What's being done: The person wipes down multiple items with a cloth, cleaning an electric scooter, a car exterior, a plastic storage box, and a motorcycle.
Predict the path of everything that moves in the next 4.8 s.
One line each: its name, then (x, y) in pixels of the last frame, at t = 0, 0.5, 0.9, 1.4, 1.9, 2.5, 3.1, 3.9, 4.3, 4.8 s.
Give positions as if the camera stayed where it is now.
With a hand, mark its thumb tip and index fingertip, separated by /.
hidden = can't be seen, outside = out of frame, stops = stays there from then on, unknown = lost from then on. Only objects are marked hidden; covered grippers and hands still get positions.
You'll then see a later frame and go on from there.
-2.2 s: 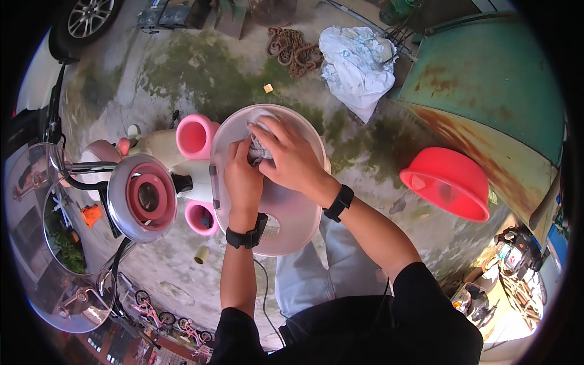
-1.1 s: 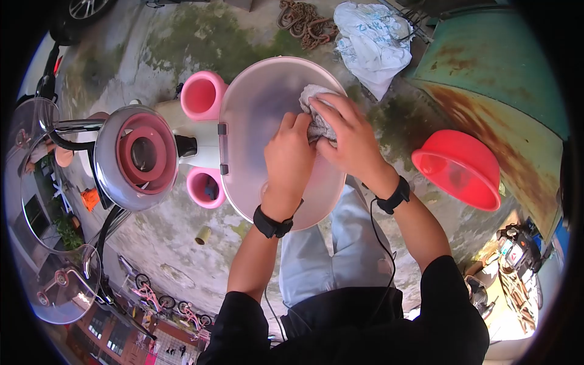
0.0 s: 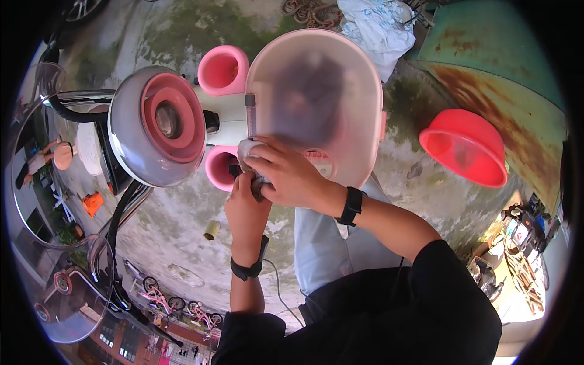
grey cleaning cloth: (253, 164) (352, 196) (305, 215) (318, 145) (356, 195) (361, 147) (321, 242) (171, 352) (165, 353) (155, 348)
left hand: (266, 186)/(255, 174) (357, 215)/(346, 202) (313, 231)/(305, 222) (324, 172)/(319, 148) (362, 211)/(359, 192) (369, 170)/(356, 152) (322, 254)/(317, 234) (193, 356)/outside (185, 357)/(163, 363) (171, 355)/(153, 355)
right hand: (265, 183)/(250, 163) (361, 210)/(347, 196) (318, 231)/(303, 215) (331, 169)/(321, 145) (375, 209)/(366, 185) (372, 167)/(361, 144) (332, 249)/(321, 233) (195, 353)/(173, 352) (186, 348)/(162, 357) (175, 346)/(153, 346)

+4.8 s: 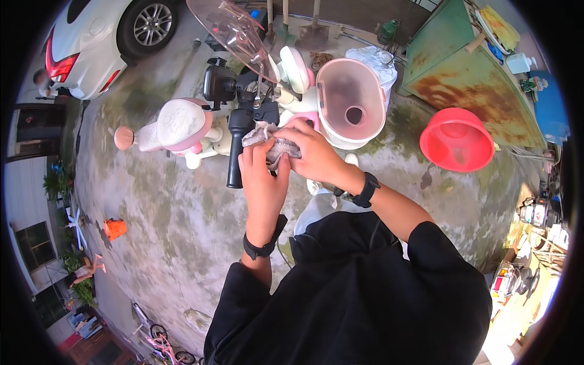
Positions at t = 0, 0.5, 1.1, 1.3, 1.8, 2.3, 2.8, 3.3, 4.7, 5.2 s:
grey cleaning cloth: (272, 145) (280, 166) (404, 170) (477, 178) (527, 189) (548, 194) (562, 163) (558, 141) (544, 128) (553, 141)
left hand: (283, 157)/(272, 141) (286, 172)/(277, 159) (405, 174)/(403, 159) (474, 177)/(473, 166) (527, 191)/(530, 182) (546, 197)/(549, 190) unknown
right hand: (287, 158)/(276, 136) (290, 176)/(279, 155) (406, 181)/(401, 153) (475, 195)/(483, 161) (524, 192)/(529, 186) (546, 195)/(552, 192) (558, 168)/(563, 164) (555, 145)/(559, 143) (543, 133)/(545, 127) (549, 142)/(554, 141)

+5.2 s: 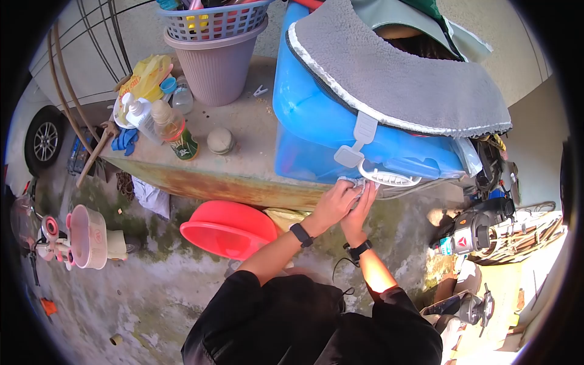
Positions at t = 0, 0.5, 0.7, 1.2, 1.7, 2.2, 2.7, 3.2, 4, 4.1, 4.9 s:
grey cleaning cloth: (355, 189) (284, 176) (317, 176) (424, 185) (387, 192) (420, 184) (429, 189) (438, 149) (431, 130) (435, 121) (423, 103)
left hand: (354, 199)/(358, 189) (286, 185)/(282, 178) (318, 185)/(316, 178) (421, 197)/(432, 185) (385, 204)/(395, 191) (414, 200)/(421, 186) (425, 215)/(427, 196) (438, 174)/(441, 156) (432, 152)/(434, 135) (437, 140)/(437, 124) (428, 120)/(429, 103)
right hand: (346, 195)/(364, 183) (286, 191)/(286, 171) (316, 192)/(322, 173) (415, 189)/(436, 180) (380, 200)/(397, 179) (416, 192)/(429, 166) (425, 208)/(438, 174) (435, 162)/(442, 133) (432, 142)/(433, 112) (434, 133)/(436, 103) (416, 114)/(420, 89)

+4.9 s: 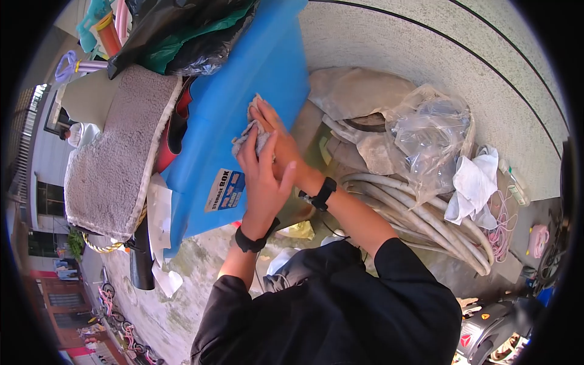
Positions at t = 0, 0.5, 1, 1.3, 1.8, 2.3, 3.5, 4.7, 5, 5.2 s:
grey cleaning cloth: (253, 134) (262, 166) (221, 207) (239, 210) (289, 231) (375, 322) outside outside outside outside
left hand: (288, 162)/(274, 132) (288, 195)/(278, 171) (246, 240)/(231, 221) (257, 232)/(249, 216) (296, 254)/(293, 235) (365, 327)/(393, 312) outside outside outside outside
right hand: (252, 151)/(253, 107) (256, 177)/(268, 145) (218, 225)/(210, 196) (238, 221)/(230, 199) (291, 245)/(290, 216) (375, 317)/(378, 310) outside outside outside outside

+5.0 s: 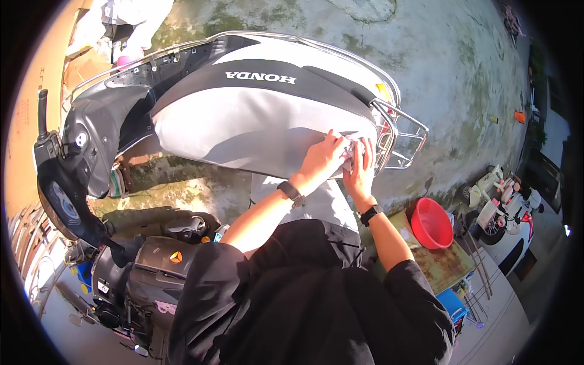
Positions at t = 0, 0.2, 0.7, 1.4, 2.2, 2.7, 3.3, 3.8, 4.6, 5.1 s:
grey cleaning cloth: (350, 151) (318, 160) (240, 137) (277, 161) (240, 156) (305, 132) (363, 175) (395, 155) (396, 119) (401, 140)
left hand: (344, 157)/(345, 143) (310, 169)/(311, 156) (241, 148)/(233, 140) (271, 170)/(269, 159) (240, 165)/(234, 158) (302, 138)/(301, 123) (359, 185)/(360, 171) (395, 161)/(399, 148) (398, 117)/(393, 110) (404, 143)/(405, 132)
right hand: (349, 163)/(355, 141) (320, 174)/(320, 151) (248, 151)/(234, 135) (292, 176)/(276, 160) (249, 169)/(237, 154) (317, 150)/(307, 126) (374, 191)/(373, 171) (387, 166)/(402, 146) (394, 127)/(399, 118) (392, 144)/(404, 129)

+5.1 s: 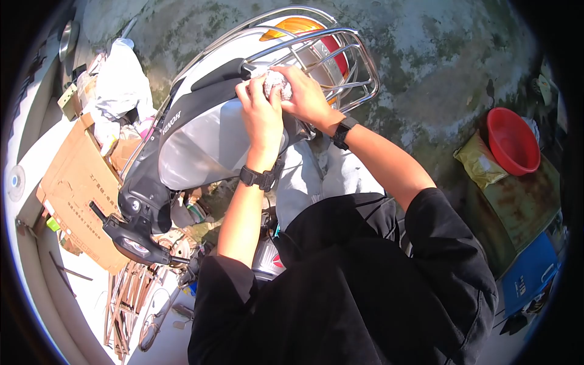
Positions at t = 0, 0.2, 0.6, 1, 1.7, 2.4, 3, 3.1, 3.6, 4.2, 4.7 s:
grey cleaning cloth: (276, 86) (282, 91) (298, 119) (316, 139) (239, 173) (257, 163) (287, 150) (283, 151) (280, 148) (258, 156) (286, 151)
left hand: (278, 87)/(265, 76) (286, 99)/(275, 84) (307, 130)/(298, 116) (317, 151)/(313, 141) (248, 182)/(235, 176) (267, 171)/(252, 167) (293, 161)/(288, 157) (290, 162)/(285, 157) (279, 154)/(276, 153) (264, 155)/(257, 157) (283, 154)/(278, 156)
right hand: (274, 96)/(273, 69) (281, 106)/(280, 77) (301, 135)/(301, 106) (319, 151)/(319, 129) (256, 179)/(232, 176) (270, 166)/(255, 159) (293, 155)/(294, 151) (289, 155)/(290, 153) (283, 142)/(281, 146) (268, 157)/(259, 159) (296, 146)/(283, 150)

